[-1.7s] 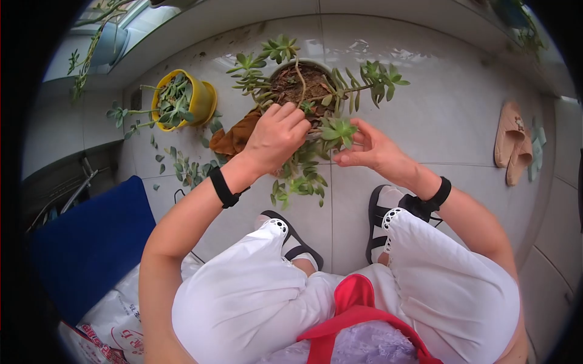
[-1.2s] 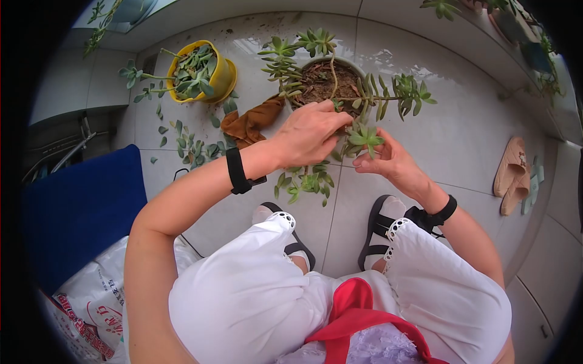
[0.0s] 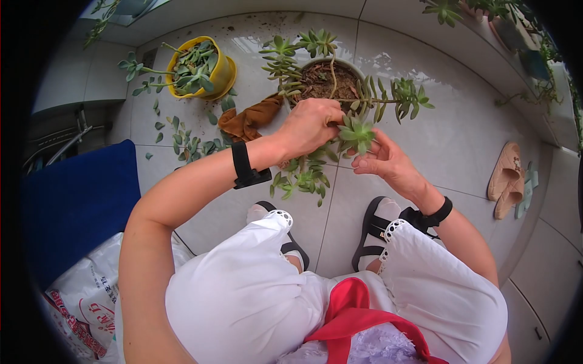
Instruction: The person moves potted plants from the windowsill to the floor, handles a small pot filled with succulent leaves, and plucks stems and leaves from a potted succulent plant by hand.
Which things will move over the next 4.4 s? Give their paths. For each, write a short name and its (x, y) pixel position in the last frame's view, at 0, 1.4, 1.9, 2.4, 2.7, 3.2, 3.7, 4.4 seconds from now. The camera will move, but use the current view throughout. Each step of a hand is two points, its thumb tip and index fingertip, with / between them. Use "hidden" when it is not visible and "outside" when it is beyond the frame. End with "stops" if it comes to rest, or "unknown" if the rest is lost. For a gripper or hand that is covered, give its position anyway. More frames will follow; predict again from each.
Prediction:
succulent stem with green rosette: (356, 135) (360, 142) (357, 141) (357, 143) (356, 144) (359, 141) (354, 147) (356, 146)
left hand: (339, 131)/(344, 125) (337, 138)/(355, 120) (337, 134)/(344, 122) (337, 135)/(340, 120) (334, 136)/(341, 117) (337, 137)/(345, 129) (332, 141)/(345, 137) (333, 140)/(352, 131)
right hand: (362, 166)/(355, 133) (356, 155)/(359, 130) (352, 157)/(361, 117) (349, 158)/(356, 126) (346, 161)/(351, 119) (351, 152)/(353, 135) (359, 153)/(357, 127) (349, 159)/(349, 145)

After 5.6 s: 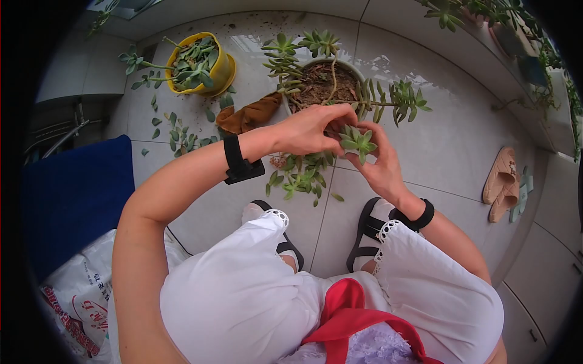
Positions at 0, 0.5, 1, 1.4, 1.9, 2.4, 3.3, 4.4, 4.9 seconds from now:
left hand: (343, 143)/(353, 126) (345, 136)/(354, 125) (344, 133)/(358, 123) (346, 141)/(358, 133) (344, 136)/(354, 134) (350, 132)/(354, 127) (351, 136)/(362, 127) (349, 137)/(360, 123) (350, 141)/(358, 140)

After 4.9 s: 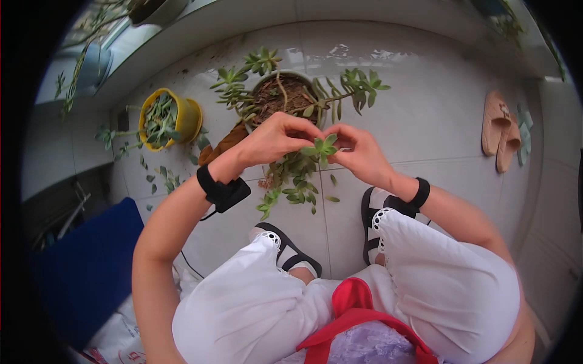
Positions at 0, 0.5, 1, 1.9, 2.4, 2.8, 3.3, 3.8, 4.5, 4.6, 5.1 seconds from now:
succulent stem with green rosette: (321, 149) (319, 147) (319, 147) (319, 137) (329, 137) (321, 135) stops
left hand: (312, 147)/(321, 143) (311, 145)/(318, 144) (295, 149)/(305, 139) (290, 148)/(291, 141) (268, 136)/(268, 127) (265, 147)/(266, 149) (273, 144)/(266, 133) (270, 140)/(265, 136) (274, 128)/(275, 127) stops
right hand: (328, 152)/(322, 141) (338, 177)/(335, 174) (333, 164)/(329, 162) (315, 141)/(311, 138) (324, 144)/(322, 146) (314, 140)/(312, 133) (302, 141)/(301, 136) (301, 142)/(297, 140) (308, 141)/(301, 140) stops

